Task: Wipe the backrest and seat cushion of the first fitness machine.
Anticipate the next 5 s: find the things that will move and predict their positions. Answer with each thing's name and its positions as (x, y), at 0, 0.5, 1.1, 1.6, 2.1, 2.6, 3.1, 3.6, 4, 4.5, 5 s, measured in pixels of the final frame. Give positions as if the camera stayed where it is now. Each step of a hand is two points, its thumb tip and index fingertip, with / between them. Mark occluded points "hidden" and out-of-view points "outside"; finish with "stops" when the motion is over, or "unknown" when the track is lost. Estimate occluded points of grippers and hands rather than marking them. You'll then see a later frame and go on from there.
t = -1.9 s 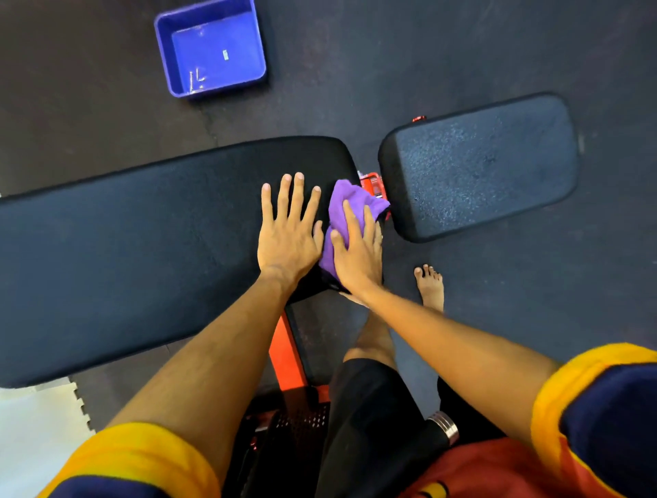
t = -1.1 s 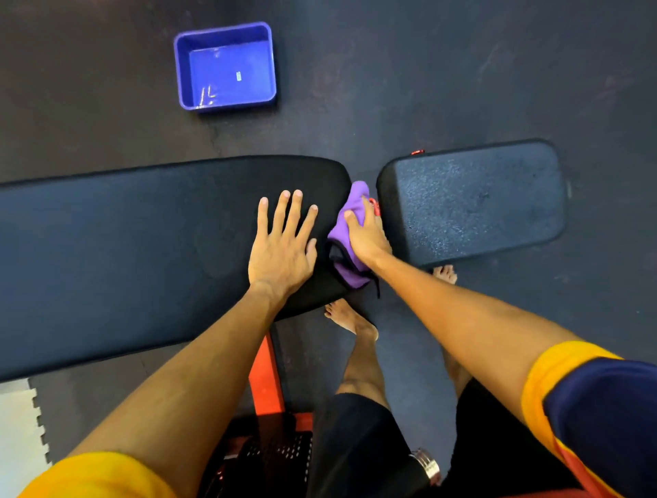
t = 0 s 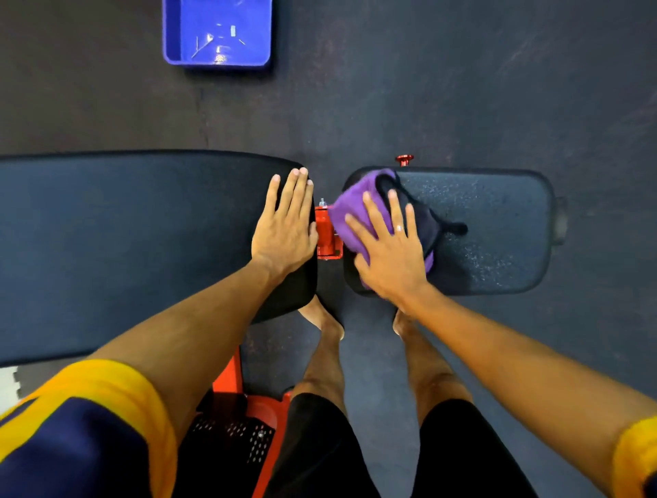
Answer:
purple and black cleaning cloth: (382, 221) (372, 187) (372, 189) (372, 192) (371, 213) (379, 243) (384, 268) (364, 262) (403, 254) (424, 233) (454, 198)
left hand: (315, 217)/(305, 177) (314, 218)/(304, 176) (314, 218)/(305, 178) (316, 219)/(309, 181) (314, 220)/(309, 183) (311, 253)/(307, 216) (319, 261)/(309, 223) (317, 261)/(311, 224) (319, 262)/(311, 224) (356, 248)/(345, 216) (382, 205)/(367, 173)
right hand: (361, 263)/(352, 226) (344, 205)/(349, 178) (346, 200)/(352, 175) (335, 231)/(339, 206) (340, 243)/(340, 214) (355, 279)/(349, 239) (400, 296)/(363, 274) (358, 286)/(347, 256) (384, 290)/(373, 257) (405, 263)/(404, 224) (429, 227)/(439, 180)

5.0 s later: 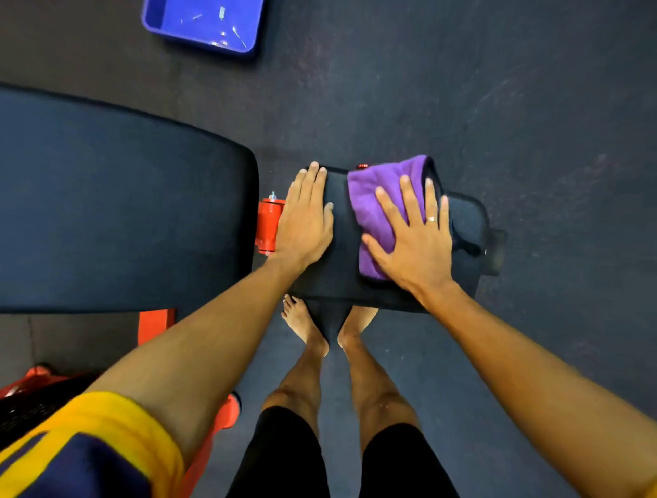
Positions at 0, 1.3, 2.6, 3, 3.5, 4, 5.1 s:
purple and black cleaning cloth: (395, 211) (420, 207) (458, 219) (461, 220) (466, 250) (465, 244) (379, 299)
left hand: (326, 206)/(316, 172) (332, 203)/(318, 169) (401, 213)/(409, 185) (419, 214)/(423, 184) (419, 211)/(423, 182) (418, 215)/(422, 183) (352, 247)/(364, 216)
right hand: (368, 236)/(384, 191) (401, 184)/(421, 184) (437, 212)/(467, 188) (445, 208)/(466, 195) (458, 248)/(494, 239) (464, 235)/(496, 233) (374, 287)/(401, 314)

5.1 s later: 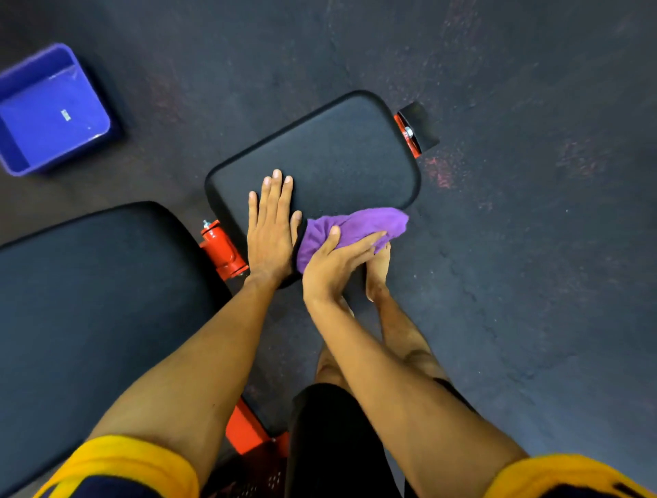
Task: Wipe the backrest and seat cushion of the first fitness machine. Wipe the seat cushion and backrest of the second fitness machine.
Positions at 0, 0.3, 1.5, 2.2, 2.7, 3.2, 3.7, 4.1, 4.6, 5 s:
purple and black cleaning cloth: (347, 234) (387, 199) (303, 228) (394, 197) (566, 207) outside outside outside outside outside
left hand: (292, 211)/(281, 178) (284, 211)/(267, 181) (264, 258)/(246, 230) (324, 273)/(308, 246) (553, 214)/(536, 213) outside outside outside outside outside
right hand: (334, 227)/(375, 232) (359, 207)/(389, 182) (309, 276)/(287, 220) (435, 245)/(393, 192) (556, 276)/(576, 192) outside outside outside outside outside

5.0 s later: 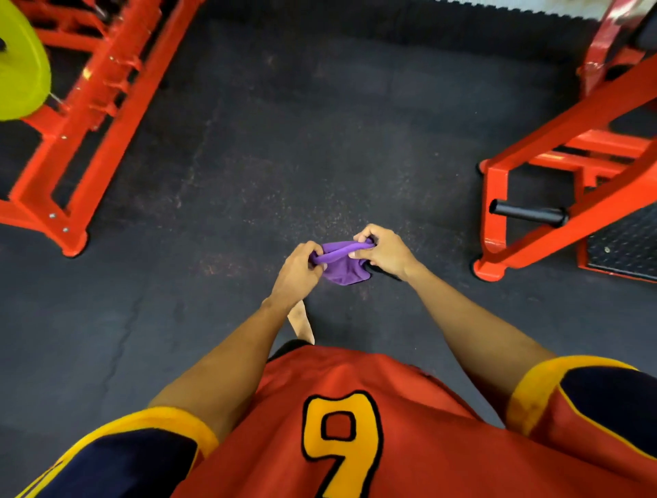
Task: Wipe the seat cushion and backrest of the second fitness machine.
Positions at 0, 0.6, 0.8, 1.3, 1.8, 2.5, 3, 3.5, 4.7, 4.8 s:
purple and black cleaning cloth: (344, 262) (335, 111) (354, 58) outside outside outside outside outside outside outside
left hand: (318, 270)/(322, 261) (316, 95)/(313, 83) (336, 44)/(344, 32) outside outside outside outside outside outside outside
right hand: (353, 259)/(362, 249) (355, 116)/(364, 102) (371, 65)/(378, 55) outside outside outside outside outside outside outside

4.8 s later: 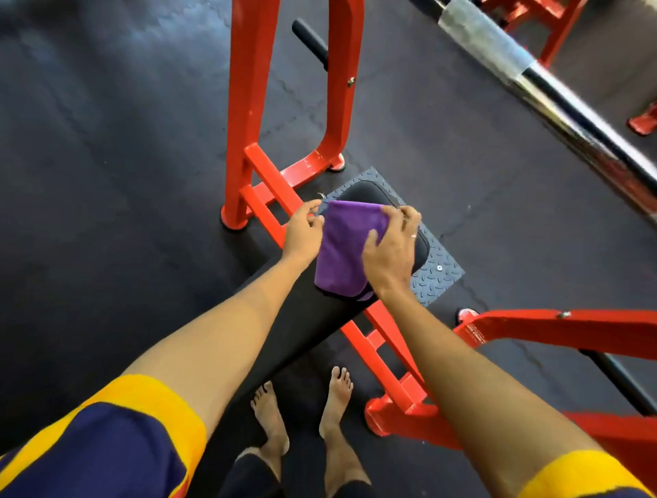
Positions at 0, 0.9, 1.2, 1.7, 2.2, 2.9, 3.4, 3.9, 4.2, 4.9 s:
purple and black cleaning cloth: (349, 246) (370, 226) (358, 209) (352, 209) (364, 207) (372, 204) (372, 209) (388, 219) (412, 246) (408, 259)
left hand: (315, 220)/(318, 205) (309, 230)/(310, 220) (308, 230)/(309, 221) (308, 229)/(309, 220) (308, 230)/(309, 220) (309, 230)/(310, 220) (310, 231)/(309, 219) (346, 226)/(334, 205) stops
right hand: (375, 230)/(382, 211) (344, 253)/(337, 219) (328, 211)/(335, 196) (323, 201)/(337, 195) (337, 189)/(347, 176) (346, 219)/(344, 192) (341, 221)/(345, 188) (377, 209)/(395, 183) (395, 254)/(427, 233) (394, 251)/(434, 256)

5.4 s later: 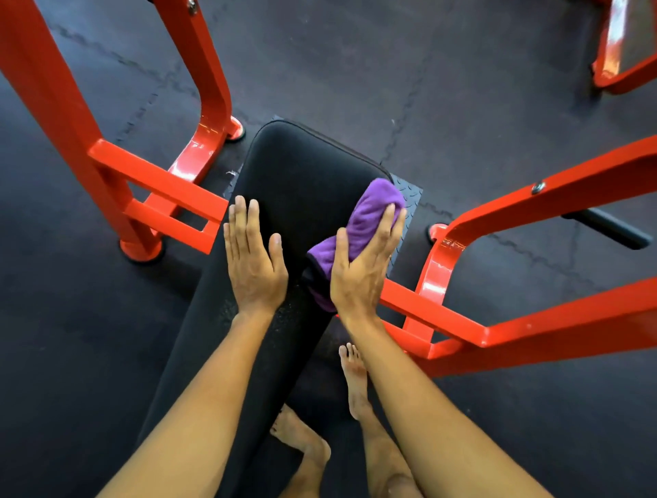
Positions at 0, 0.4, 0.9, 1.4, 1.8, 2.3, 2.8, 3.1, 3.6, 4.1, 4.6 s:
purple and black cleaning cloth: (354, 241) (323, 237) (301, 236) (271, 227) (247, 228) (258, 209) (253, 210) (255, 256) (288, 301) (285, 312) (286, 320)
left hand: (269, 234)/(247, 205) (253, 258)/(230, 234) (235, 262)/(208, 242) (223, 269)/(203, 256) (224, 270)/(204, 258) (224, 270)/(205, 257) (223, 271)/(204, 255) (228, 307)/(201, 293) (247, 333)/(217, 323) (246, 336)/(214, 329) (241, 343)/(214, 332)
right hand: (346, 226)/(392, 206) (314, 268)/(292, 237) (314, 260)/(278, 241) (287, 254)/(248, 238) (200, 254)/(215, 239) (213, 240)/(214, 221) (223, 241)/(221, 219) (284, 301)/(241, 280) (313, 331)/(263, 311) (312, 328)/(265, 321) (312, 329)/(270, 331)

